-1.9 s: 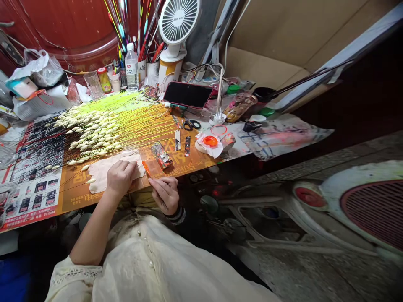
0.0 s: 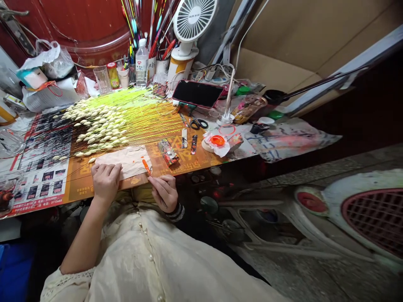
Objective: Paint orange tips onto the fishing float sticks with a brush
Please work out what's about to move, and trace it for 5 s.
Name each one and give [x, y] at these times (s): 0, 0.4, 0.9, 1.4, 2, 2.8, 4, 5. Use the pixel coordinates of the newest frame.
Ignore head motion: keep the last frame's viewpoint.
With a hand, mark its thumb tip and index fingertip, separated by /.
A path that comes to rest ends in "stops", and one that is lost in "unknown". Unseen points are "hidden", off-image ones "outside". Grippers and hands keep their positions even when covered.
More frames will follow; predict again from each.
paintbrush with orange tip: [152, 180] [151, 179] [153, 178] [149, 181] [143, 181] [142, 184] [138, 185] [129, 187]
thin fishing float with cream body: [107, 172] [107, 172] [106, 171] [105, 172] [106, 173] [105, 174] [105, 174] [100, 176]
left hand: [121, 169]/[122, 165] [120, 170]/[122, 165] [120, 170]/[122, 165] [120, 170]/[123, 166] [120, 170]/[122, 166] [121, 170]/[122, 166] [118, 171]/[120, 167] [112, 174]/[114, 169]
right hand: [154, 188]/[151, 178] [152, 188]/[149, 178] [153, 188]/[151, 177] [151, 190]/[147, 180] [146, 190]/[141, 180] [144, 193]/[140, 184] [142, 194]/[136, 185] [133, 196]/[127, 185]

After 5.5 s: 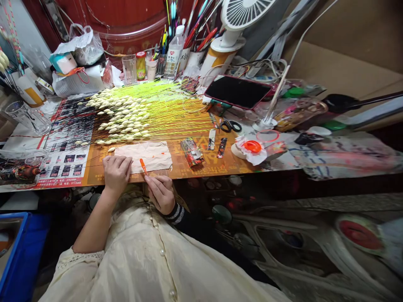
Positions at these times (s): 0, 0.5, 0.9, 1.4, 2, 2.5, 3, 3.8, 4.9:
paintbrush with orange tip: [148, 179] [146, 181] [140, 181] [141, 180] [140, 181] [134, 181] stops
thin fishing float with cream body: [118, 164] [114, 166] [113, 166] [112, 166] [110, 166] stops
left hand: [131, 163]/[133, 159] [127, 164]/[128, 160] [126, 164]/[128, 160] [126, 164]/[128, 160] [122, 165]/[124, 158] stops
right hand: [150, 188]/[147, 176] [148, 190]/[144, 181] [143, 189]/[138, 179] [143, 187]/[138, 178] [144, 190]/[139, 182] [138, 190]/[131, 181] stops

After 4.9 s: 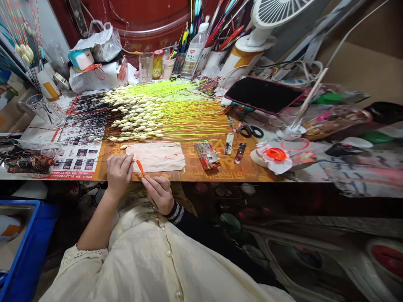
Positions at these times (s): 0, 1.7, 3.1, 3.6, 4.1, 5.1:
paintbrush with orange tip: [145, 180] [147, 182] hidden [144, 183] [169, 177] [174, 158]
thin fishing float with cream body: [120, 162] [121, 166] outside hidden hidden hidden
thin fishing float with cream body: hidden hidden hidden hidden [127, 139] [123, 170]
left hand: [132, 163]/[134, 155] [136, 167]/[138, 160] outside unknown

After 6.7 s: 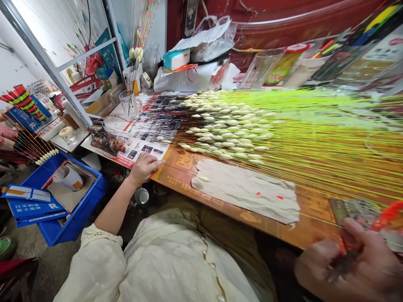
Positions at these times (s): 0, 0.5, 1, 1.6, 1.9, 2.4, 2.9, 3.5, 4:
paintbrush with orange tip: [359, 247] [359, 229] [387, 215] outside hidden hidden hidden hidden hidden
thin fishing float with cream body: [227, 186] [224, 184] [251, 180] [251, 178] [256, 177] [260, 178] [258, 178] [261, 178] [264, 179]
left hand: [155, 164]/[166, 162] [166, 166]/[176, 159] [291, 197]/[308, 191] [292, 190]/[304, 186] [294, 189]/[309, 185] [293, 188]/[313, 184] [293, 189]/[313, 184] [295, 189]/[318, 185] [297, 190]/[321, 185]
right hand: [302, 237]/[349, 222] [322, 233]/[360, 220] [339, 222]/[402, 205] outside unknown

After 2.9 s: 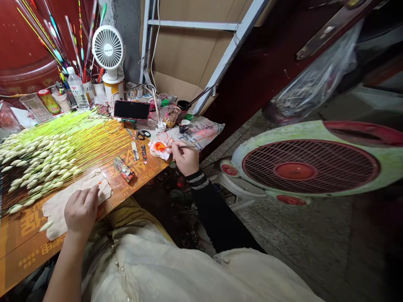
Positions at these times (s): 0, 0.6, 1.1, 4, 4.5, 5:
paintbrush with orange tip: [177, 148] [183, 147] hidden [147, 176] [143, 183] [138, 191]
right hand: [173, 145]/[168, 146] [182, 144]/[178, 148] unknown

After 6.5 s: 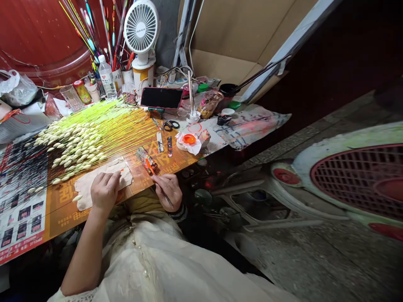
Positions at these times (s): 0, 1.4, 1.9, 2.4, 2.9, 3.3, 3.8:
paintbrush with orange tip: [156, 178] [145, 185] [145, 184] [146, 184] [145, 188] [140, 188] [139, 189]
right hand: [157, 185]/[154, 177] [149, 193]/[143, 185] [148, 193]/[143, 184] [149, 192]/[144, 184] [148, 196]/[142, 188] [143, 197]/[137, 189] [142, 198]/[136, 189]

